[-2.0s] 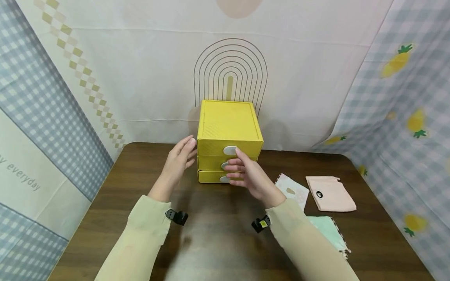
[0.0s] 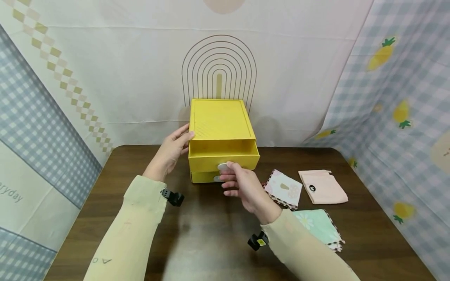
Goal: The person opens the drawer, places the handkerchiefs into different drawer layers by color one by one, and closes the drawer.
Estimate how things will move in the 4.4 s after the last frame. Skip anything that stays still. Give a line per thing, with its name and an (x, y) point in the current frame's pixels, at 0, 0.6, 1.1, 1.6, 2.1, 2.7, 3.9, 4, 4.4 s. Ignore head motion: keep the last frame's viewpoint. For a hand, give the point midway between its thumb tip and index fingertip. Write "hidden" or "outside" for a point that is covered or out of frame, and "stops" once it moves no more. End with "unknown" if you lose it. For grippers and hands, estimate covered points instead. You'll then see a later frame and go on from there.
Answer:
yellow drawer with white handle: (224, 162) (225, 174) stops
right hand: (225, 167) (226, 183) (230, 187) (268, 194) (303, 199) (319, 210) (321, 218) (321, 218) (324, 221)

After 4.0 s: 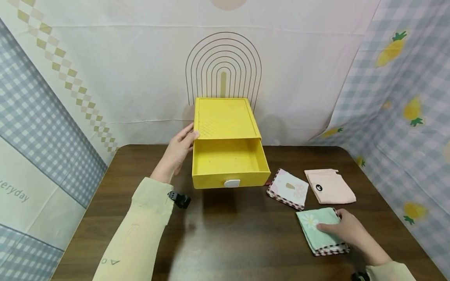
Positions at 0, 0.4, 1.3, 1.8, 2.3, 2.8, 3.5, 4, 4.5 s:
mint green daisy handkerchief: (321, 231) (322, 232) (323, 178) (285, 145) (226, 146) (225, 157) (231, 160) stops
right hand: (328, 218) (331, 222) (331, 169) (290, 132) (233, 132) (234, 150) (244, 142) (262, 140) (278, 164)

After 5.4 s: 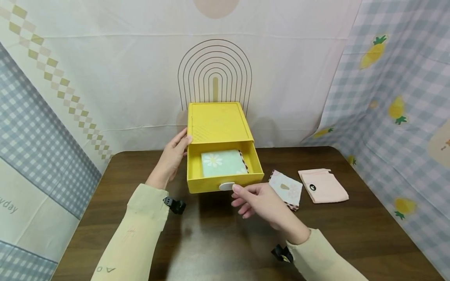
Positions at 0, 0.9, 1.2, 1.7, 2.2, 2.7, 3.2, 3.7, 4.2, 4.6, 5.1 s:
yellow drawer with white handle: (225, 179) (225, 178) (224, 177) (223, 173) (221, 161) (220, 150) stops
right hand: (234, 193) (228, 188) (228, 186) (226, 180) (224, 166) (222, 153) (222, 153) (223, 160) (225, 167) (225, 169) (222, 169)

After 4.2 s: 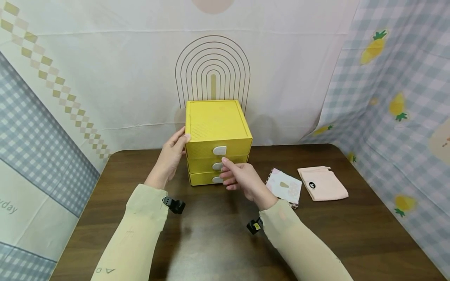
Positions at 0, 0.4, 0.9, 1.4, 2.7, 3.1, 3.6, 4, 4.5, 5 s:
yellow drawer with white handle: (217, 165) (217, 165) (217, 165) (216, 165) (219, 178) (220, 183) (221, 190) (221, 193) stops
right hand: (223, 166) (224, 168) (220, 168) (218, 167) (219, 183) (220, 189) (221, 198) (221, 202) stops

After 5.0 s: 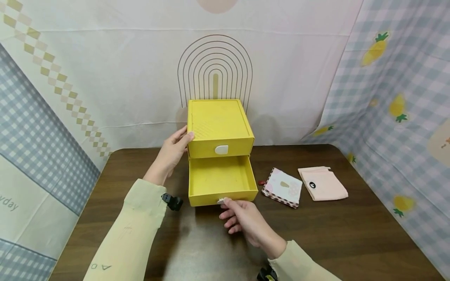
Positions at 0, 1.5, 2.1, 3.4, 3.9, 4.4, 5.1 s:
white handkerchief with checkered trim: (283, 187) (283, 187) (281, 188) (280, 198) (279, 199) (284, 199) (295, 173)
right hand: (224, 204) (282, 175) (282, 170) (282, 185) (283, 188) (291, 190) (304, 169)

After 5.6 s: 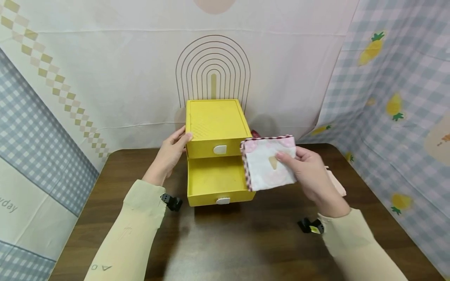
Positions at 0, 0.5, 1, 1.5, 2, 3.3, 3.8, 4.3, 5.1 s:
yellow drawer with white handle: (221, 194) (221, 194) (221, 194) (221, 194) (221, 194) (221, 194) (221, 196) (221, 195) (220, 185)
white handkerchief with checkered trim: (269, 163) (217, 171) (212, 176) (213, 177) (214, 177) stops
right hand: (277, 153) (224, 163) (225, 173) (228, 173) (231, 173) (228, 197) (225, 208) (225, 207) (222, 195)

